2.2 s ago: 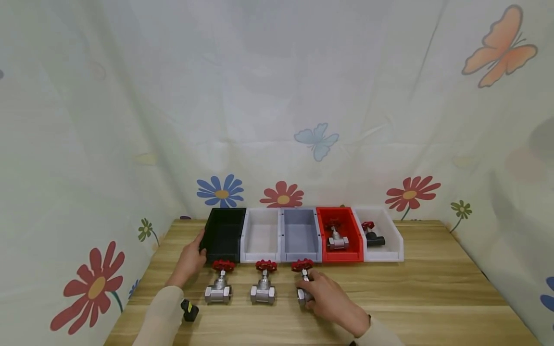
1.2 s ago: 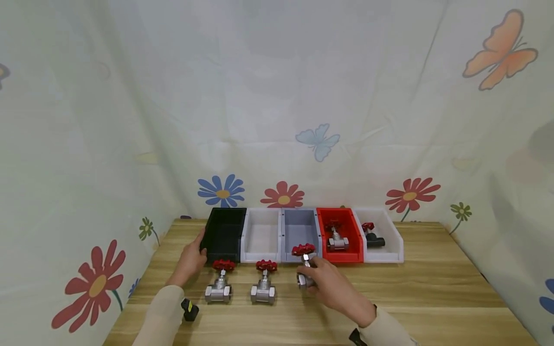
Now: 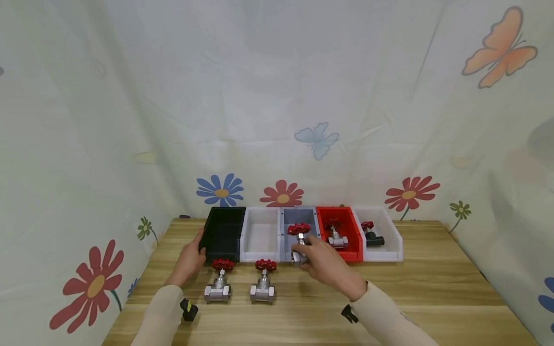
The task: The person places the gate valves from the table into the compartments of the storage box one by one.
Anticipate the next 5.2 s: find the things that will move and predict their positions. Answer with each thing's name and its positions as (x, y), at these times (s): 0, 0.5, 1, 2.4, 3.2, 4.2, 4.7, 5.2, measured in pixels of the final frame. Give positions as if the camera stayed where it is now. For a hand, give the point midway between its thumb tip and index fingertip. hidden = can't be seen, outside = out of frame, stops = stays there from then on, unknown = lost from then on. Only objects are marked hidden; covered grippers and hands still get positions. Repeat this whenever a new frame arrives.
silver gate valve with red handwheel: (300, 244) (299, 235) (298, 231) (298, 231) (296, 233) stops
right hand: (290, 256) (288, 248) (288, 240) (287, 238) (287, 238) (287, 239) (286, 238) (292, 228)

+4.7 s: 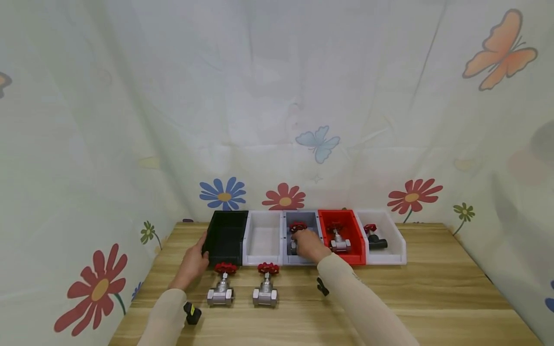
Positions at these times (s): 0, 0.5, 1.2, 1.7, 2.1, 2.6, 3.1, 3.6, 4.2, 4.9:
right hand: (289, 241) (294, 231) (314, 225) (342, 225) (363, 229) (381, 229) (387, 231) (389, 235) stops

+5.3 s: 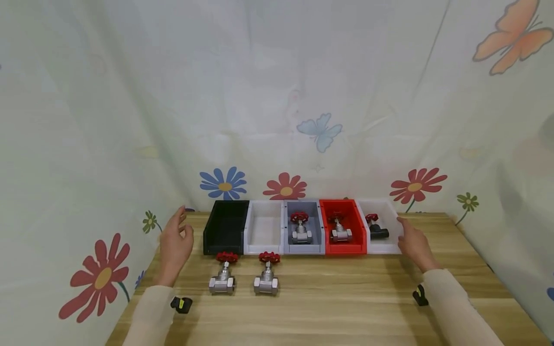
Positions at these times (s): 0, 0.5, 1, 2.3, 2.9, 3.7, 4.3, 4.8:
left hand: (185, 213) (219, 226) (245, 245) (268, 277) (269, 282) stops

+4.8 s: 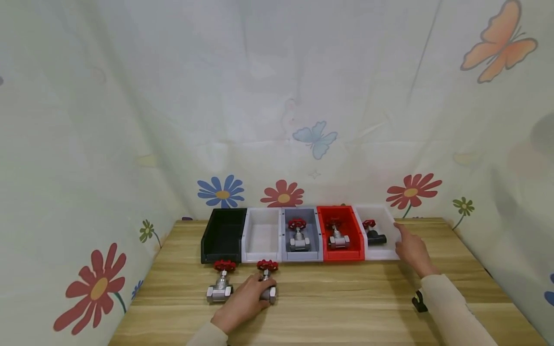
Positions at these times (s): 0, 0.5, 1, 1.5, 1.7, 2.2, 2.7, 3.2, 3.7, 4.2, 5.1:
silver gate valve with red handwheel: (266, 283) (264, 284) (263, 281) (261, 274) (260, 271) (260, 261) (260, 248) (257, 239) (258, 232) (260, 230) (265, 229)
left hand: (268, 290) (267, 294) (266, 291) (263, 285) (262, 280) (262, 272) (262, 259) (259, 250) (260, 243) (262, 238) (267, 238)

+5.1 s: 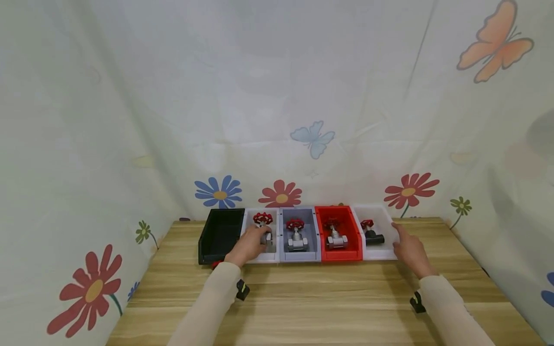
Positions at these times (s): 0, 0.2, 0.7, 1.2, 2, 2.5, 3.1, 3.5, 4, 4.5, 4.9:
left hand: (264, 238) (264, 238) (265, 238) (265, 237) (265, 238) (265, 238) (267, 235) (267, 236) (262, 247) (259, 257) (252, 265)

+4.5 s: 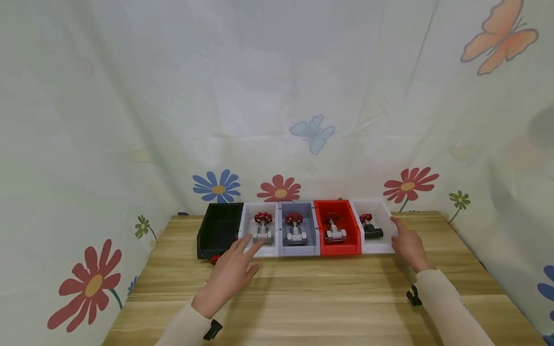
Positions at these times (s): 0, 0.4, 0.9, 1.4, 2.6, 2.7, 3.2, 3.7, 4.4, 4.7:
silver gate valve with red handwheel: (214, 261) (214, 261) (214, 261) (214, 261) (217, 277) stops
left hand: (258, 252) (251, 260) (238, 273) (232, 280) (223, 288) stops

